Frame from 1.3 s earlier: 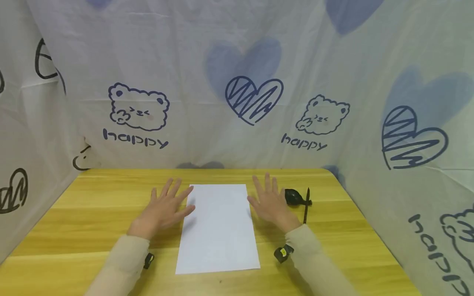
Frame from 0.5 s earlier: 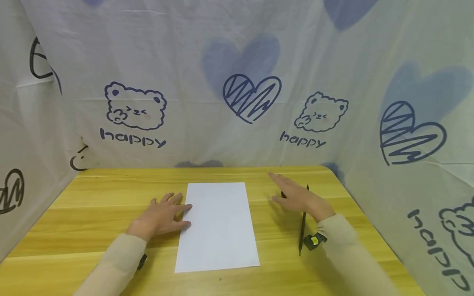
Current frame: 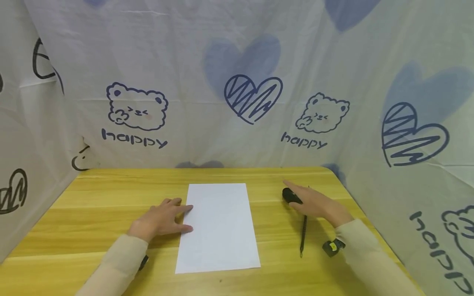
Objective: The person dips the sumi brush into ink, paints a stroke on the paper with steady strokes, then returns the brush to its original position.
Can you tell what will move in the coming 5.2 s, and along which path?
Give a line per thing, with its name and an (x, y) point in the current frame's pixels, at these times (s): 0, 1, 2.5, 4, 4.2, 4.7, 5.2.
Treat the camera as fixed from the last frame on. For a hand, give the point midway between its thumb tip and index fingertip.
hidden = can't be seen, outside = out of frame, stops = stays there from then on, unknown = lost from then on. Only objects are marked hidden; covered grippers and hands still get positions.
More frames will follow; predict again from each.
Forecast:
black sumi brush: (304, 222) (305, 221) (304, 220) (305, 165) stops
right hand: (282, 190) (298, 212) (298, 212) (296, 170) (295, 169) (295, 172) (296, 174)

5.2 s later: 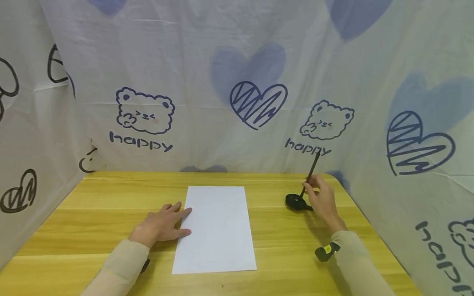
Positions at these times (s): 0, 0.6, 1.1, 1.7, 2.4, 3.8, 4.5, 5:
black sumi brush: (310, 174) (313, 172) (312, 175) (313, 172) (311, 172) (293, 170) (262, 171) (244, 175)
right hand: (300, 180) (303, 175) (304, 176) (304, 176) (303, 174) (285, 172) (254, 173) (238, 178)

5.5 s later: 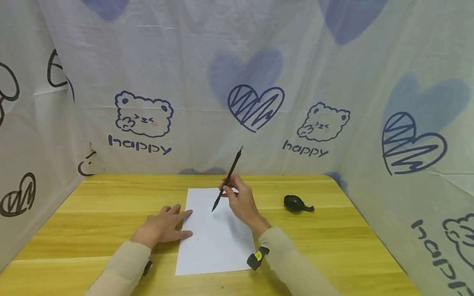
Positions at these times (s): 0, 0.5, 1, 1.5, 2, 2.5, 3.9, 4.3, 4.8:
black sumi brush: (227, 179) (220, 181) (215, 183) (212, 186) (212, 189) (213, 189) (222, 186) (226, 185) (231, 184)
right hand: (222, 182) (216, 184) (211, 185) (209, 189) (208, 192) (209, 191) (218, 189) (222, 189) (226, 188)

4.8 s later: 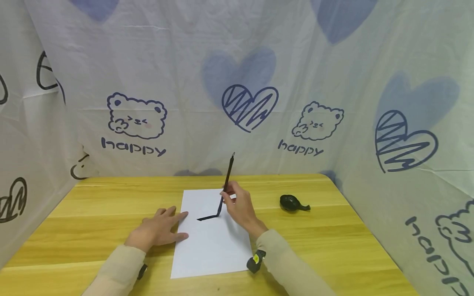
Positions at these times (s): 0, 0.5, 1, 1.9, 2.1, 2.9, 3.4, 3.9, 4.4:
black sumi brush: (226, 185) (229, 184) (233, 183) (233, 183) (233, 183) (234, 183) (235, 181) (242, 174) (252, 170)
right hand: (221, 188) (225, 188) (229, 187) (229, 186) (229, 186) (230, 185) (230, 184) (237, 178) (245, 174)

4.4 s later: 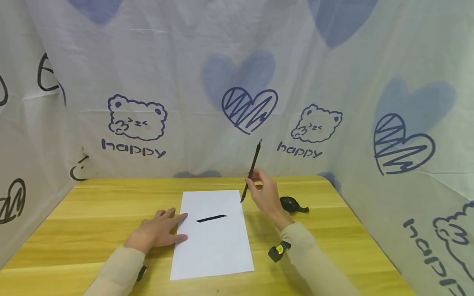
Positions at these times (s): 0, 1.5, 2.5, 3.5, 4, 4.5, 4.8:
black sumi brush: (251, 172) (274, 168) (295, 169) (296, 207) (298, 220) (298, 228) (299, 230)
right hand: (244, 176) (266, 172) (288, 174) (294, 201) (293, 212) (293, 219) (293, 220)

